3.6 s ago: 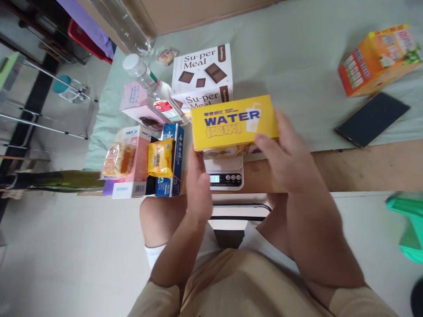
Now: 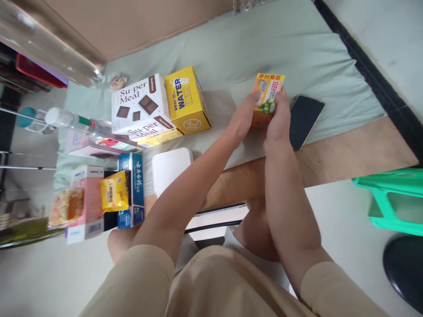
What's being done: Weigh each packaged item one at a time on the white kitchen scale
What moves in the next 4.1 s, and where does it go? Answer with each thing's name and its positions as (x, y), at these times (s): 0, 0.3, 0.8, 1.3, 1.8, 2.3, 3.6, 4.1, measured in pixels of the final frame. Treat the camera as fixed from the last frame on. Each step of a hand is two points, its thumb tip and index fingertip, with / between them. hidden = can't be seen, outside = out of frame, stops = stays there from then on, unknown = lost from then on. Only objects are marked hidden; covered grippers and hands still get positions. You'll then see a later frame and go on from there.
orange laundry soap pack: (267, 97) (253, 112) (202, 145) (160, 172) (164, 168) (164, 168) (152, 173) (151, 180)
left hand: (252, 92)/(273, 94) (230, 115)/(247, 96) unknown
right hand: (273, 93)/(268, 86) (262, 117)/(258, 95) unknown

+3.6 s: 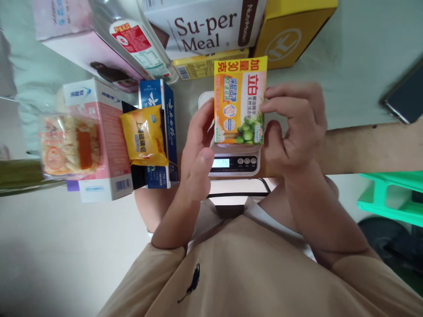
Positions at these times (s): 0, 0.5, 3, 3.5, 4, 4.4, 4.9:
orange laundry soap pack: (240, 102) (235, 115) (34, 115) stops
clear-wrapped pastry snack: (69, 145) (69, 145) (69, 145) (41, 164) (227, 141) (232, 119) (232, 119)
left hand: (202, 141)/(222, 102) (211, 174)/(218, 104) unknown
right hand: (277, 123)/(253, 111) (242, 138)/(216, 120) outside (48, 212)/(54, 159) unknown

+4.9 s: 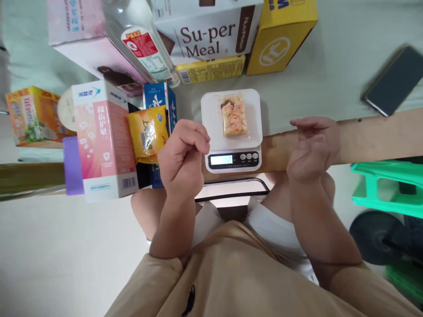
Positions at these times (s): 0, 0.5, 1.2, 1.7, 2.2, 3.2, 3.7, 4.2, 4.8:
clear-wrapped pastry snack: (234, 115) (234, 115) (234, 115) (234, 114) (277, 110) (327, 127) stops
yellow soap packet: (148, 133) (148, 133) (148, 133) (148, 133) (148, 133) (151, 139) (140, 134) (217, 116) (238, 120)
left hand: (210, 140)/(206, 156) (197, 140)/(219, 153) (173, 152)/(218, 181) (207, 183)/(212, 185) (192, 229)/(192, 208) (117, 171)/(123, 137) (149, 148)/(146, 130) unknown
right hand: (314, 136)/(294, 126) (300, 137)/(287, 128) (287, 137)/(280, 129) (223, 123)/(233, 101) (270, 122)/(280, 95) (170, 165)/(165, 145) unknown

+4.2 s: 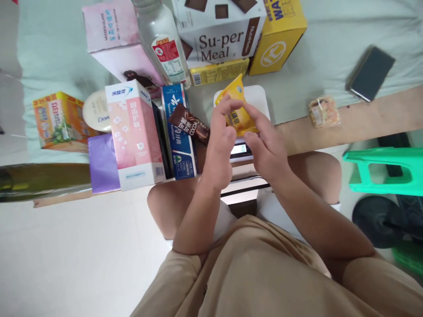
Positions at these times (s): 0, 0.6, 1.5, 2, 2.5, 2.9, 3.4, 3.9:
yellow soap packet: (235, 104) (252, 107) (252, 107) (252, 107) (259, 102) (294, 98) (358, 101) (337, 103)
right hand: (242, 132)/(236, 107) (268, 123)/(264, 103) (304, 126)/(291, 114) (276, 122)/(263, 106) (262, 127)/(249, 110) (303, 130)/(284, 109) (370, 113)/(359, 103) (357, 109)/(340, 104)

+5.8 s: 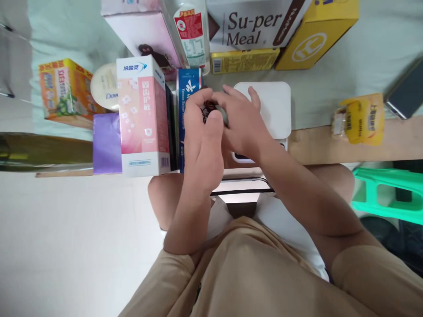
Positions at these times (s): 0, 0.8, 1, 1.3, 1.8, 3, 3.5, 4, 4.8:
brown cocoa snack packet: (211, 112) (236, 99) (227, 100) (218, 110) (209, 113) (273, 105) (283, 106) (283, 106) (287, 101)
left hand: (216, 111)/(215, 91) (239, 110)/(223, 86) (228, 106)/(217, 86) (209, 101)/(210, 88) (179, 102)/(197, 91) (289, 127)/(273, 105) (274, 119)/(259, 112) (245, 105)/(243, 102) (289, 125)/(275, 114)
right hand: (214, 121)/(200, 101) (238, 105)/(230, 80) (226, 120)/(219, 93) (218, 125)/(213, 109) (220, 131)/(207, 91) (257, 135)/(259, 97) (282, 130)/(281, 104) (315, 113)/(310, 97) (280, 119)/(272, 109)

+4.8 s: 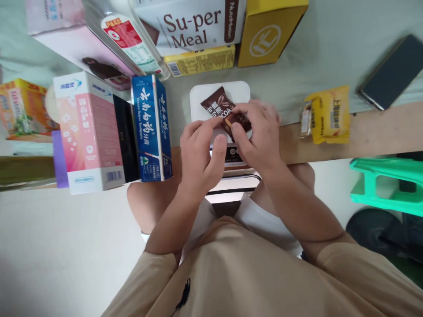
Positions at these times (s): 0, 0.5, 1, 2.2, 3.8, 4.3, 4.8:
clear-wrapped pastry snack: (307, 119) (307, 119) (307, 119) hidden (320, 59) stops
yellow soap packet: (330, 115) (330, 115) (330, 115) hidden (333, 46) stops
brown cocoa snack packet: (225, 111) (286, 93) (358, 106) hidden (358, 34) stops
pink and white toothpaste box: (88, 133) (88, 133) (88, 133) (88, 133) (62, 145) (184, 123) (221, 117)
left hand: (225, 138)/(227, 121) (237, 159)/(256, 128) (222, 180)/(245, 143) (202, 176)/(240, 152) outside/(33, 148) (168, 185)/(195, 126) unknown
right hand: (235, 125)/(229, 115) (288, 117)/(279, 106) (364, 112)/(365, 104) unknown

